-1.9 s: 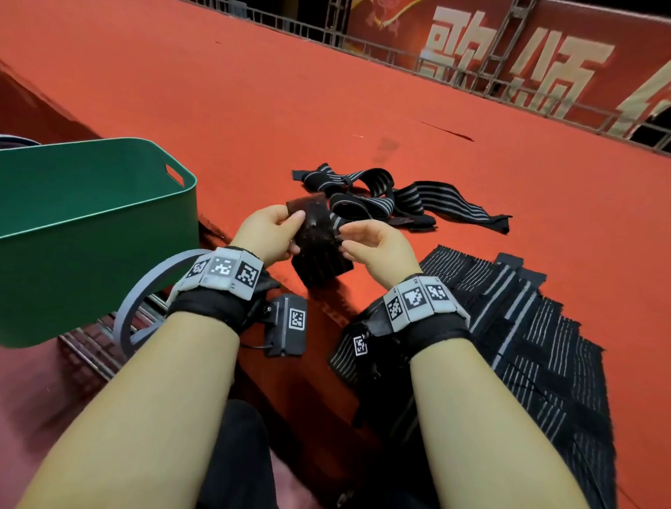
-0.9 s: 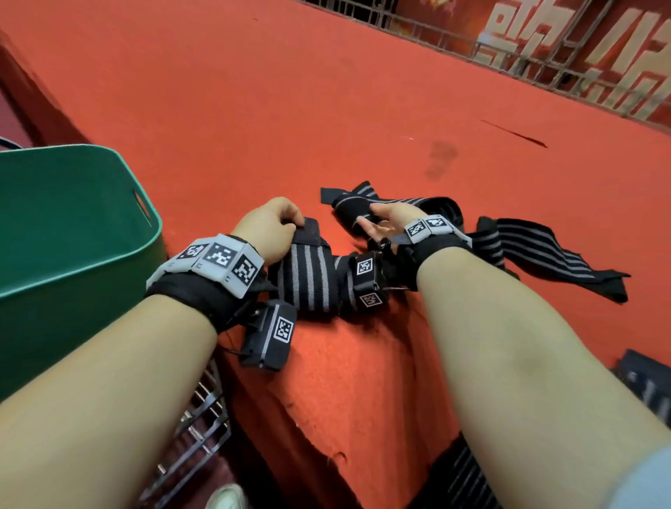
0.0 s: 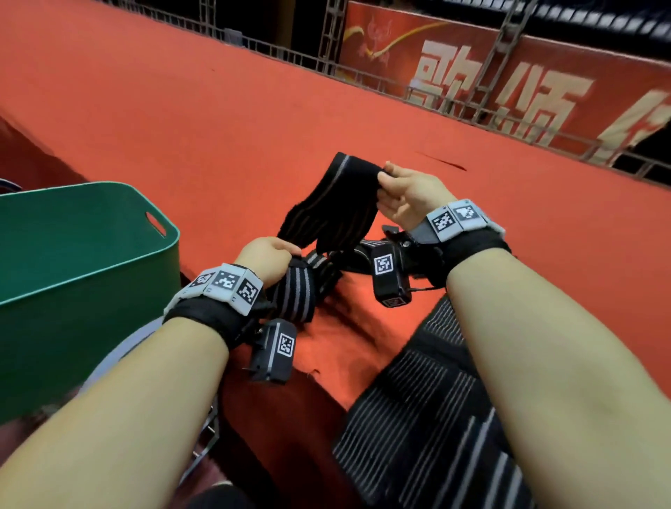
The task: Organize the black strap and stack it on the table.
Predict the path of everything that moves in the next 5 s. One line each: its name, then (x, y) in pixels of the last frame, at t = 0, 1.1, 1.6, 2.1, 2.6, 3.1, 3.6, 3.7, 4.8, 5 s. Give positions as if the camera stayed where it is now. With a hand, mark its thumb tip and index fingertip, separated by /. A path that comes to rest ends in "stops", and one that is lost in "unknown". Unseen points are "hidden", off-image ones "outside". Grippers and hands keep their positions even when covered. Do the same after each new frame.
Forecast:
black strap with grey stripes: (297, 289) (342, 337) (366, 330) (386, 347) (362, 317) (330, 306) (314, 332) (313, 347) (339, 365) (335, 382)
black strap with grey stripes: (335, 205) (436, 276) (442, 262) (452, 283) (409, 295) (377, 276) (383, 331) (381, 330) (368, 405) (368, 405)
left hand: (282, 253)/(303, 255) (391, 307)/(360, 301) (415, 322)/(399, 294) (418, 317)/(400, 327) (385, 265)/(393, 268) (348, 251)/(352, 261) (321, 292)/(329, 292) (318, 312)/(334, 303) (352, 326)/(352, 318) (360, 329)/(344, 338)
right hand: (377, 178)/(381, 167) (472, 242)/(477, 233) (480, 219)/(486, 214) (502, 239)/(504, 231) (440, 362)/(432, 357) (393, 336)/(408, 286) (401, 259)/(396, 243) (413, 244)/(410, 244) (358, 358)/(371, 319) (368, 346)/(371, 341)

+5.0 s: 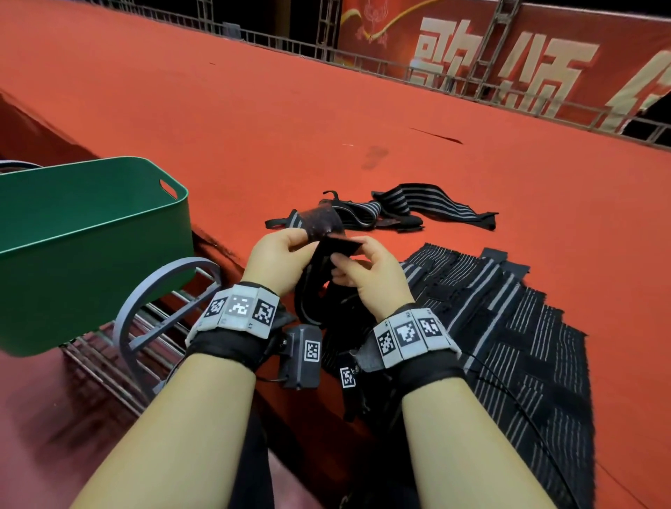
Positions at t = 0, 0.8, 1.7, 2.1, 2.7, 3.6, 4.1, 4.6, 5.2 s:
black strap with grey stripes: (310, 283) (319, 294) (306, 298) (314, 305) (320, 265) (332, 183) (344, 147) (364, 151) (366, 162)
black strap with grey stripes: (333, 294) (334, 283) (329, 282) (332, 284) (331, 254) (338, 173) (351, 140) (371, 143) (375, 155)
left hand: (327, 240)/(318, 253) (318, 248)/(333, 231) (319, 251)/(336, 242) (332, 251)/(319, 237) (307, 247)/(304, 234) (316, 171)/(309, 158) (334, 149)/(322, 134) (336, 167)/(346, 161) (340, 159)/(335, 164)
right hand: (334, 254)/(335, 248) (347, 243)/(343, 248) (340, 253)/(350, 238) (348, 249)/(347, 253) (351, 214)/(350, 213) (371, 111)/(371, 116) (422, 22)/(423, 20) (451, 20)/(455, 14) (487, 48)/(486, 47)

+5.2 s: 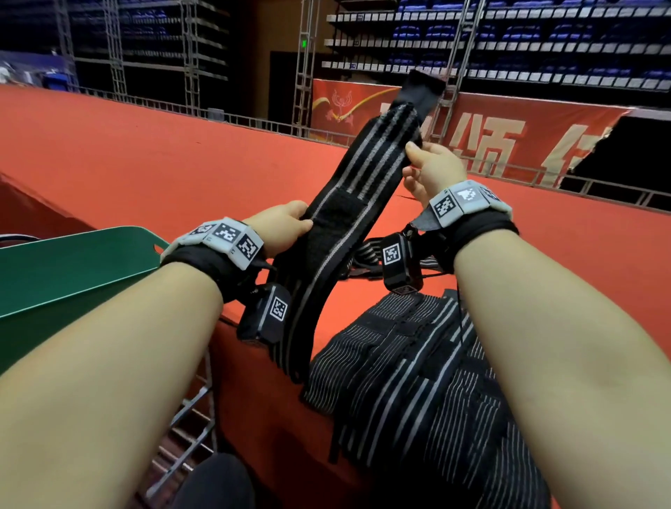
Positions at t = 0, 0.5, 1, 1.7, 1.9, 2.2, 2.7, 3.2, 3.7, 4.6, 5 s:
black strap with grey stripes: (328, 226) (344, 279) (355, 310) (350, 322) stops
black strap with grey stripes: (334, 220) (349, 277) (358, 308) (351, 320) stops
black strap with grey stripes: (325, 265) (325, 265) (325, 265) (330, 262) (339, 264) (334, 267) (307, 263) (293, 260) (292, 252) (324, 263) (287, 309)
black strap with grey stripes: (386, 249) (386, 249) (386, 249) (386, 249) (366, 229) (374, 237) (357, 225) (356, 212) (352, 201) (352, 232) (384, 250)
short black pinstriped wrap: hidden hidden hidden hidden hidden hidden (348, 257) (338, 251) (329, 221) (345, 257) (319, 242)
left hand: (310, 223)/(307, 227) (330, 275)/(328, 275) (348, 300)/(345, 300) (318, 274)/(315, 262) (332, 273)/(330, 257) (314, 279)/(319, 265) (288, 250)/(299, 248) (279, 240)/(284, 244) (274, 238)/(284, 228) (321, 251)/(321, 251) (312, 224)/(295, 214)
right hand: (407, 147)/(405, 147) (404, 228)/(404, 229) (407, 274)/(406, 273) (381, 258)/(380, 256) (368, 259)/(367, 246) (362, 265)/(359, 251) (374, 223)/(378, 224) (367, 190)/(369, 191) (359, 186)/(363, 184) (363, 226)/(368, 224) (389, 228)/(391, 230)

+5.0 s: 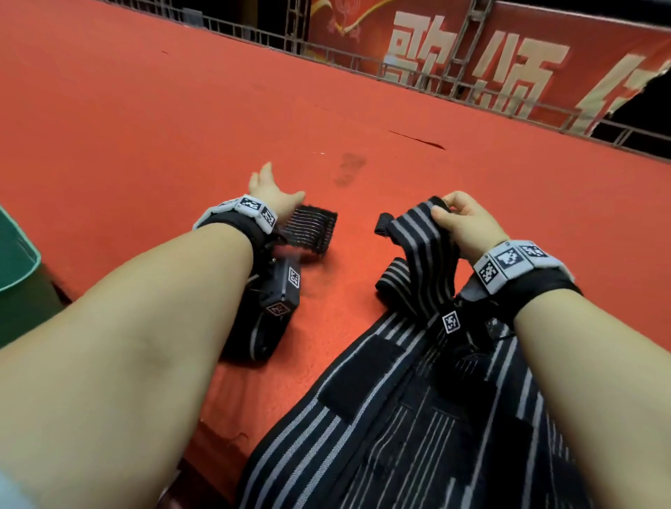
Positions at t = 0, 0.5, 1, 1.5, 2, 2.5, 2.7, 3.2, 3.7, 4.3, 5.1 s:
black strap with grey stripes: (257, 331) (257, 306) (260, 315) (243, 341) (251, 322) (264, 317) (257, 318) (260, 340) (263, 342) (244, 359) (270, 346)
black strap with grey stripes: (425, 257) (377, 278) (386, 278) (320, 389) (321, 416) stops
short black pinstriped wrap: (309, 229) (286, 234) (286, 234) (263, 257) (255, 244) (267, 231) (274, 248) (271, 229) (267, 210) (333, 234) (400, 239)
left hand: (299, 194)/(272, 174) (230, 309)/(214, 289) (246, 297)/(245, 290) (228, 343)/(211, 363) (251, 285)/(226, 298) (240, 319)/(241, 313) (225, 325)/(225, 320) (280, 252)/(271, 256) (282, 260)/(295, 250) (278, 275)/(279, 269) (271, 296)/(276, 293)
right hand: (428, 209)/(434, 214) (361, 240)/(373, 245) (378, 237)/(388, 245) (313, 371)/(335, 376) (292, 250)/(301, 258) (309, 252)/(314, 255) (317, 236)/(319, 239) (292, 232)/(273, 208) (311, 243)/(300, 229) (343, 216)/(342, 211) (315, 346)/(351, 355)

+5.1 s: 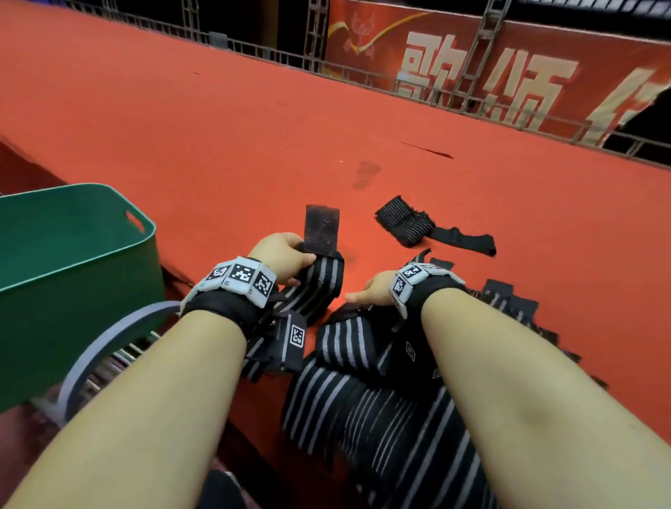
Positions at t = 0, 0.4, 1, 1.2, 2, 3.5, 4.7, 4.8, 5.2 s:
black strap with grey stripes: (312, 291) (293, 292) (333, 263) (341, 261) (346, 311) (355, 339) (344, 305) (339, 282) (316, 273)
black strap with grey stripes: (352, 341) (350, 314) (377, 353) (382, 352) (383, 334) (373, 339) (360, 297) (354, 273) (341, 251)
left hand: (315, 253)/(318, 252) (265, 275)/(252, 229) (350, 303)/(357, 278) (366, 298)/(375, 280) (339, 292)/(342, 259) (352, 289)/(357, 300) (351, 312)/(340, 278) (329, 286)/(331, 272) (335, 197)/(329, 195)
right hand: (343, 296)/(369, 309) (349, 266)/(365, 270) (372, 290)/(372, 289) (367, 296)/(384, 272) (399, 281)/(391, 280) (390, 283)/(393, 291) (378, 250)/(386, 263) (379, 237)/(380, 243) (367, 226)/(359, 196)

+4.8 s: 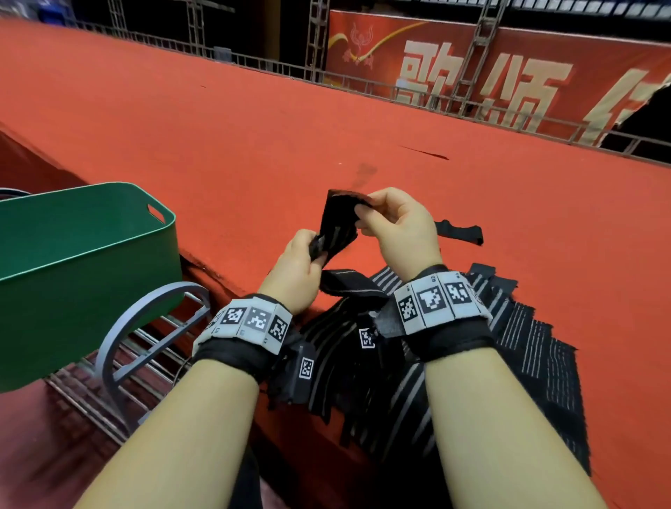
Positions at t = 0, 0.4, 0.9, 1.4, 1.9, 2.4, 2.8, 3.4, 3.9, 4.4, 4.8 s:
black strap with grey stripes: (329, 247) (310, 238) (315, 203) (327, 192) (319, 137) (329, 171) (334, 236) (348, 283) stops
black strap with grey stripes: (339, 233) (327, 216) (332, 194) (342, 184) (327, 130) (336, 166) (340, 231) (351, 281) stops
short black pinstriped wrap: (397, 208) (397, 208) (397, 208) (397, 208) (397, 208) (397, 208) (397, 208) (397, 208) (397, 208) (397, 208) (389, 184)
left hand: (322, 253)/(324, 242) (324, 177)/(319, 176) (328, 109)/(320, 111) (328, 80)/(315, 105) (301, 94)/(303, 119) (323, 182)/(320, 160) (325, 221)/(316, 217) (338, 273)/(337, 264) (338, 274)/(335, 264) (347, 221)/(344, 208) (362, 199)/(360, 194)
right hand: (359, 208)/(359, 209) (351, 202)/(346, 179) (355, 134)/(349, 134) (367, 121)/(358, 119) (379, 5)/(379, 0) (400, 38)/(404, 33) (407, 150)/(412, 141) (403, 238)/(404, 236) (408, 253)/(410, 254) (420, 220)/(414, 217) (406, 212)/(419, 214)

